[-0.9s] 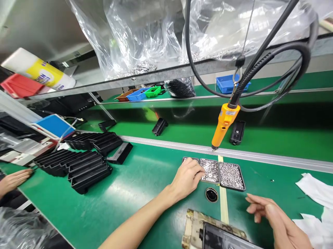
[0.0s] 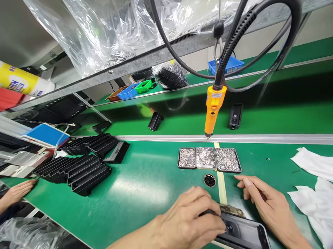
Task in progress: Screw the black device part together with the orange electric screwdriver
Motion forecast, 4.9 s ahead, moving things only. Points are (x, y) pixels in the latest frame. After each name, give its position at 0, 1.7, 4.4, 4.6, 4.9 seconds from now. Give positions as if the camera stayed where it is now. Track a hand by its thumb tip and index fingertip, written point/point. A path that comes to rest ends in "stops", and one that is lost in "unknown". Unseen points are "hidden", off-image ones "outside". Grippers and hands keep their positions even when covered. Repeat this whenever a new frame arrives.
orange electric screwdriver: (214, 109) (214, 109) hidden (204, 176) (211, 166)
left hand: (223, 229)/(225, 227) (186, 156)/(187, 158) (198, 197)/(200, 180) (195, 203)/(189, 181) (210, 230)/(203, 202)

